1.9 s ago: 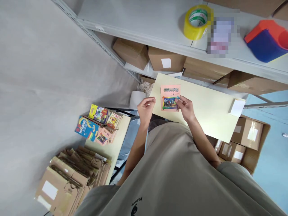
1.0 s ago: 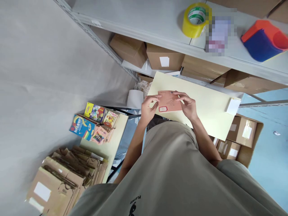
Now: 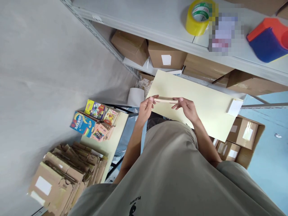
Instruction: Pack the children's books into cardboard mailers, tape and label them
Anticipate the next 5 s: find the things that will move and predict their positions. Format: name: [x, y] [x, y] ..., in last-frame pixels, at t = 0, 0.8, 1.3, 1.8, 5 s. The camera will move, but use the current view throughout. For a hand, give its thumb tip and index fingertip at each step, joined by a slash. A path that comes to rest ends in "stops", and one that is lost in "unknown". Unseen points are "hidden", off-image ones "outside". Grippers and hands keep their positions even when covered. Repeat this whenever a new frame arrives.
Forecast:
small pink picture-printed box: [166, 100] [176, 93] [155, 100] [161, 86] hidden
left hand: [153, 96]/[160, 100] [174, 96]/[173, 92] unknown
right hand: [178, 99]/[172, 103] [175, 99]/[174, 99] [159, 111]/[155, 110] [164, 90]/[163, 91] [140, 95]/[143, 93]

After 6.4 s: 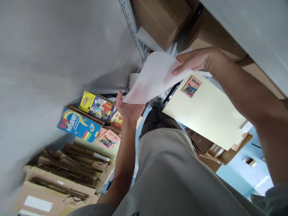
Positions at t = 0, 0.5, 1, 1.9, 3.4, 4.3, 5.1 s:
small pink picture-printed box: [191, 86] [191, 86] [191, 86] [191, 86] [188, 85] [219, 117] [218, 115]
white foam wrapping sheet: [152, 77] [185, 79] [246, 110] [213, 111] [212, 109] [217, 111] [210, 110]
left hand: [118, 86]/[134, 86] [155, 80]/[164, 79] [233, 100]/[233, 96] [200, 118]/[198, 121] [190, 82]/[189, 78] [228, 113]/[219, 111] [222, 111]/[218, 110]
right hand: [169, 75]/[168, 75] [206, 87]/[207, 89] [261, 120]/[256, 117] [233, 120]/[233, 121] [186, 92]/[185, 101] [229, 118]/[216, 114] [225, 126]/[223, 126]

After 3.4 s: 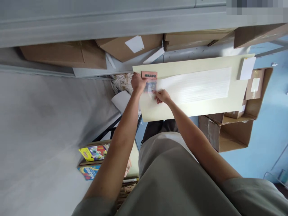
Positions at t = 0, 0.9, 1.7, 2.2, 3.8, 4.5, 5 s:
small pink picture-printed box: [149, 81] [201, 89] [204, 83] [205, 82] [200, 82] [204, 80] [201, 82]
white foam wrapping sheet: [187, 88] [192, 87] [186, 89] [182, 87] [171, 87] stops
left hand: [147, 78]/[144, 74] [206, 81]/[198, 83] [206, 75]/[201, 78] [208, 75]/[204, 77] unknown
right hand: [151, 90]/[156, 99] [214, 82]/[200, 86] [223, 87]/[221, 89] [220, 90]/[220, 91] [205, 73]/[207, 77] [212, 74]/[212, 66] [201, 76]/[202, 73]

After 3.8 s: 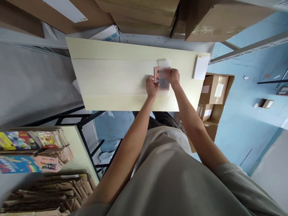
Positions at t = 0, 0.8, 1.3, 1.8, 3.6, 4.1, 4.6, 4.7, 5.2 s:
small pink picture-printed box: [162, 78] [162, 76] [158, 77] [150, 78] [147, 82] [151, 79] stops
white foam wrapping sheet: [122, 77] [117, 74] [115, 74] [112, 75] [113, 81] stops
yellow and black utility knife: hidden hidden hidden hidden outside outside outside outside [161, 87]
right hand: [164, 69]/[166, 74] [157, 66]/[162, 59] [151, 68]/[156, 67] [145, 63]/[151, 66] [148, 91]/[149, 77] outside outside [261, 5]/outside [157, 91]/[161, 84]

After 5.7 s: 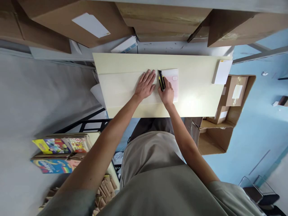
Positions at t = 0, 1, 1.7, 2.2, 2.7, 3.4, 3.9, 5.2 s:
yellow and black utility knife: [162, 81] [161, 80] [161, 79] [161, 82] [161, 85] [162, 91] [162, 95] [163, 110]
right hand: [160, 86]/[162, 76] [159, 86]/[162, 75] [159, 85]/[162, 75] [160, 87]/[162, 78] [161, 92]/[163, 80] [163, 98]/[163, 87] [163, 102]/[164, 91] [164, 116]/[164, 105]

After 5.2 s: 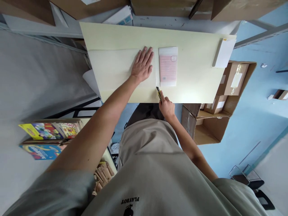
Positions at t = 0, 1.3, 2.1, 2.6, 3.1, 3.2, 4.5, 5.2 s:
small pink picture-printed box: [168, 68] [168, 68] [169, 67] [178, 71] [185, 76] [187, 75] [104, 41] [85, 56]
left hand: [155, 68]/[157, 53] [277, 32]/[258, 43] [169, 81]/[167, 71] [176, 87]/[174, 78] unknown
right hand: [161, 101]/[161, 90] outside [171, 70]/[171, 66] [180, 73]/[180, 71] [186, 79]/[183, 78] [194, 80]/[185, 76] [90, 56]/[115, 70] [79, 54]/[109, 70]

